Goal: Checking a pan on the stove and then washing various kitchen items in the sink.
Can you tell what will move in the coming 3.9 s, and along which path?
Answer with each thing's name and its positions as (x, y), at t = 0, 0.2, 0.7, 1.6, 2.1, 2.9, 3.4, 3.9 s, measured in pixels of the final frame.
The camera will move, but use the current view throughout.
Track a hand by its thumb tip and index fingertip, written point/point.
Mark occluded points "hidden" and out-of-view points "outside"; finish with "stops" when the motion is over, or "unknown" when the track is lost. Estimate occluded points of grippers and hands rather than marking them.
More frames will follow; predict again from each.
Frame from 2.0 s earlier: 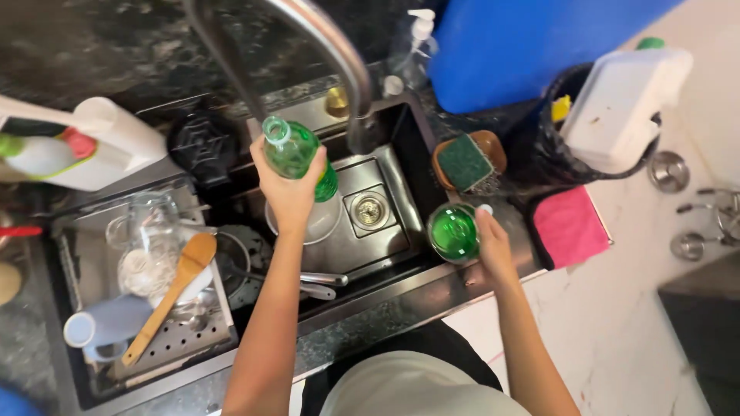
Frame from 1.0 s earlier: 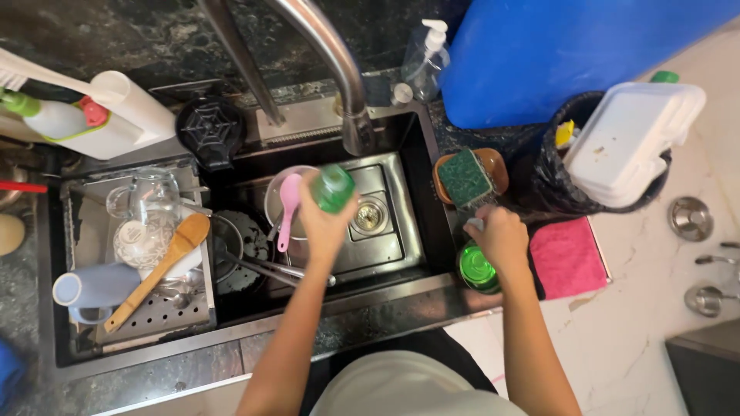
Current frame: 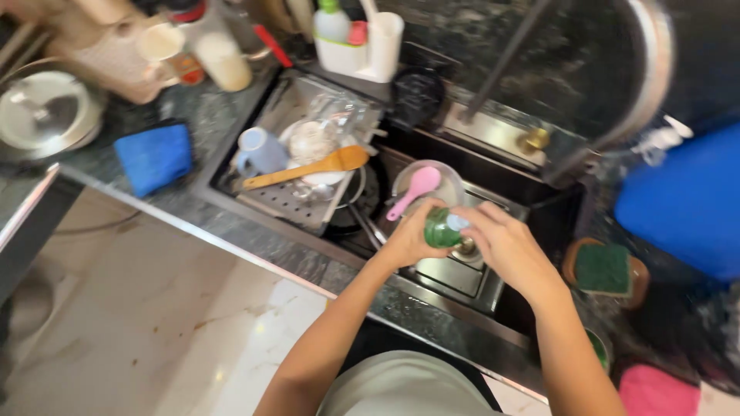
green dish soap bottle: (442, 229) (424, 219) (407, 213) (389, 217) (369, 201) (573, 202) (545, 87) (405, 122)
small white bottle cap: (458, 221) (442, 211) (417, 202) (397, 199) (386, 182) (656, 199) (604, 40) hidden
left hand: (453, 253)/(447, 204) (437, 244)/(427, 195) (420, 237)/(407, 193) (398, 241)/(396, 190) (381, 225)/(373, 175) (398, 218)/(401, 195) (398, 233)/(398, 215) (223, 192)/(215, 178)
right hand: (461, 233)/(455, 217) (434, 222)/(448, 195) (410, 216)/(410, 194) (386, 204)/(392, 186) (374, 185)/(388, 173) (633, 185)/(646, 195) (589, 47)/(612, 31) (381, 103)/(373, 86)

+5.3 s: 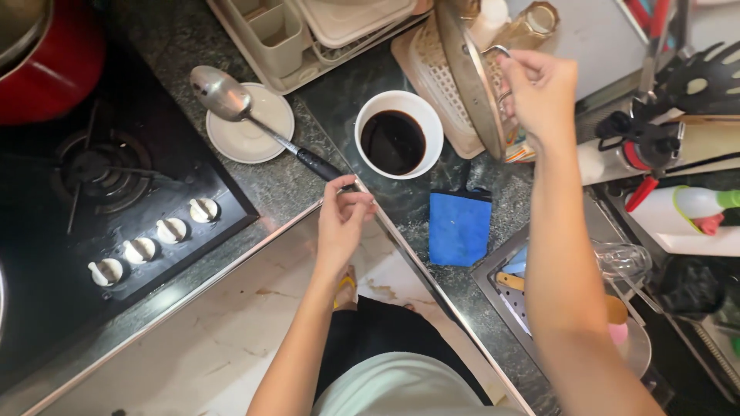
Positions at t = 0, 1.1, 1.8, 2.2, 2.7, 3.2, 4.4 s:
glass lid with metal handle: (468, 75) (456, 115) (385, 108) (388, 108) (385, 109) (385, 109) hidden
white bowl of dark sauce: (398, 135) (395, 132) (380, 111) (380, 111) (380, 111) (380, 111) hidden
left hand: (364, 205)/(355, 180) (377, 164)/(347, 131) (325, 128)/(328, 119) (300, 147)/(301, 136) (369, 160)/(369, 138) (582, 363)/(598, 365) outside
right hand: (503, 60)/(500, 55) (494, 98)/(490, 88) (406, 92)/(408, 77) (399, 94)/(401, 78) (438, 142)/(455, 115) (628, 408)/(636, 395) outside

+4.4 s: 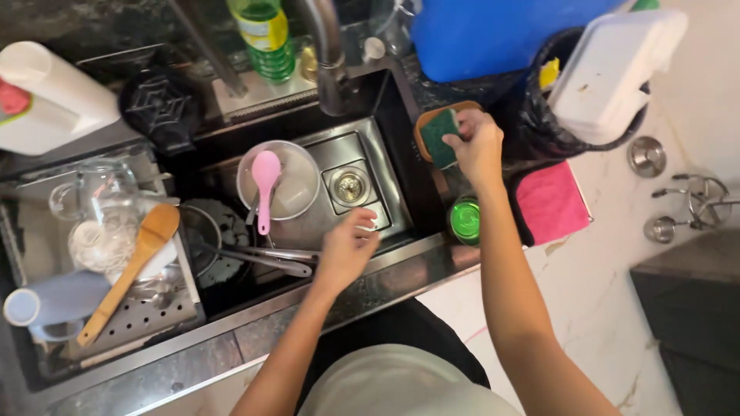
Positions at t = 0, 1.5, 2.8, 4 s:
green scouring sponge: (441, 138) (424, 168) (329, 179) (325, 196)
pink plastic rice scoop: (266, 183) (266, 183) (267, 170) (198, 228)
left hand: (378, 235)/(376, 218) (312, 92)/(302, 64) (271, 192)/(266, 184) (243, 234)/(222, 231)
right hand: (444, 138)/(457, 119) (455, 153)/(447, 154) (347, 176)/(356, 170) (340, 191)/(348, 186)

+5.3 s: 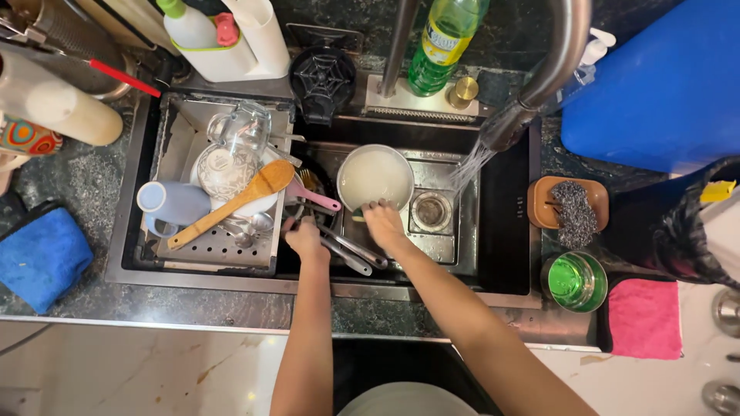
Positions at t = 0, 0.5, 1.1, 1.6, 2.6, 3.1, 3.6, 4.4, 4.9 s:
green scouring sponge: (362, 215) (431, 182) (426, 225) (454, 181) (401, 215) (392, 210) (415, 197) (522, 266) (592, 278)
small round metal pot: (376, 180) (395, 184) (453, 182) (482, 204) (431, 193) (424, 193) (415, 191) (427, 200) (417, 219)
left hand: (307, 213)/(294, 216) (345, 205)/(348, 196) (428, 180)/(399, 174) (444, 180)/(435, 173) (401, 174)/(399, 156) (397, 173)/(392, 152) (393, 184)/(382, 157) (414, 212)/(438, 191) (386, 204)/(369, 193)
right hand: (369, 214)/(363, 207) (413, 184)/(419, 189) (435, 239)/(429, 213) (445, 194)/(460, 173) (403, 217)/(394, 214) (384, 203)/(377, 187) (409, 194)/(405, 178) (528, 278)/(526, 259) (582, 284)/(584, 269)

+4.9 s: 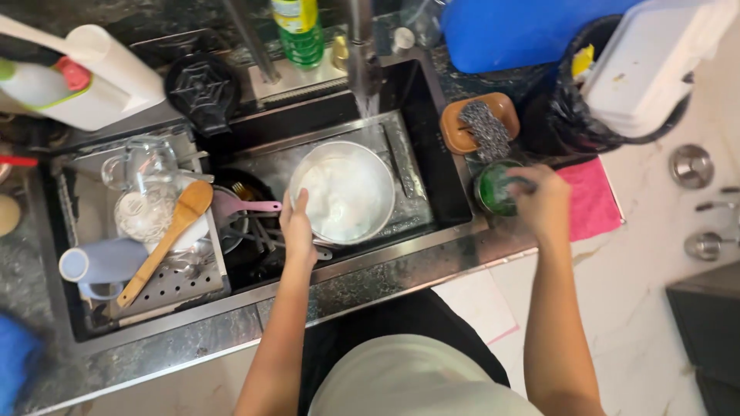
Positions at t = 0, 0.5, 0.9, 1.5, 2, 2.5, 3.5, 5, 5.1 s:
green scouring sponge: (516, 185) (335, 207) (339, 206) (333, 195) (348, 198) (322, 221) (320, 204) (358, 171) (371, 161)
small round metal pot: (341, 193) (358, 184) (352, 181) (353, 177) (332, 178) (323, 173) (320, 164) (313, 195) (313, 181)
left hand: (304, 190)/(290, 186) (321, 183)/(311, 163) (313, 179)/(303, 161) (320, 172)/(311, 149) (303, 159)/(299, 144) (301, 159)/(294, 138) (299, 161)/(292, 149) (269, 173)/(269, 174) (268, 173)/(270, 172)
right hand: (510, 194)/(506, 180) (336, 204)/(322, 197) (341, 208)/(329, 195) (324, 194)/(318, 183) (353, 196)/(344, 196) (327, 237)/(318, 210) (321, 182)/(323, 166) (366, 177)/(355, 158) (371, 171)/(374, 153)

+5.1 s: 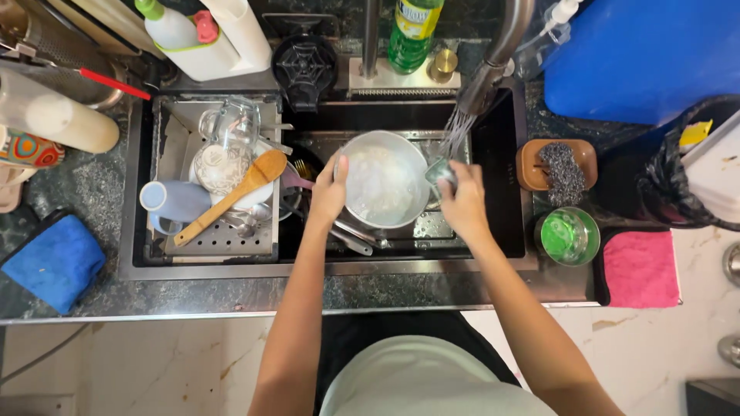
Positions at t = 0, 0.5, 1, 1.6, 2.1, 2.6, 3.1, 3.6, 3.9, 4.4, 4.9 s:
green scouring sponge: (441, 174) (435, 166) (404, 176) (426, 186) (430, 159) (409, 187) (455, 167) (404, 150) (411, 154) (424, 145) (389, 153)
small round metal pot: (382, 179) (412, 189) (407, 172) (388, 178) (404, 183) (405, 186) (409, 188) (387, 192) (391, 195) (407, 195) (391, 188)
left hand: (347, 161)/(343, 160) (380, 168)/(372, 167) (384, 154)/(396, 163) (352, 154)/(364, 168) (381, 155)/(385, 165) (364, 170)/(369, 177) (358, 169)/(368, 181) (381, 156)/(375, 191) (389, 162)/(383, 193) (401, 164)/(391, 192) (380, 149)/(384, 178)
right hand: (439, 184)/(445, 168) (440, 173)/(433, 147) (404, 195)/(403, 165) (427, 188)/(423, 173) (415, 155)/(417, 145) (394, 214)/(382, 193) (455, 158)/(443, 160) (410, 159)/(401, 141) (409, 158)/(408, 143) (417, 140)/(419, 154) (399, 171)/(394, 148)

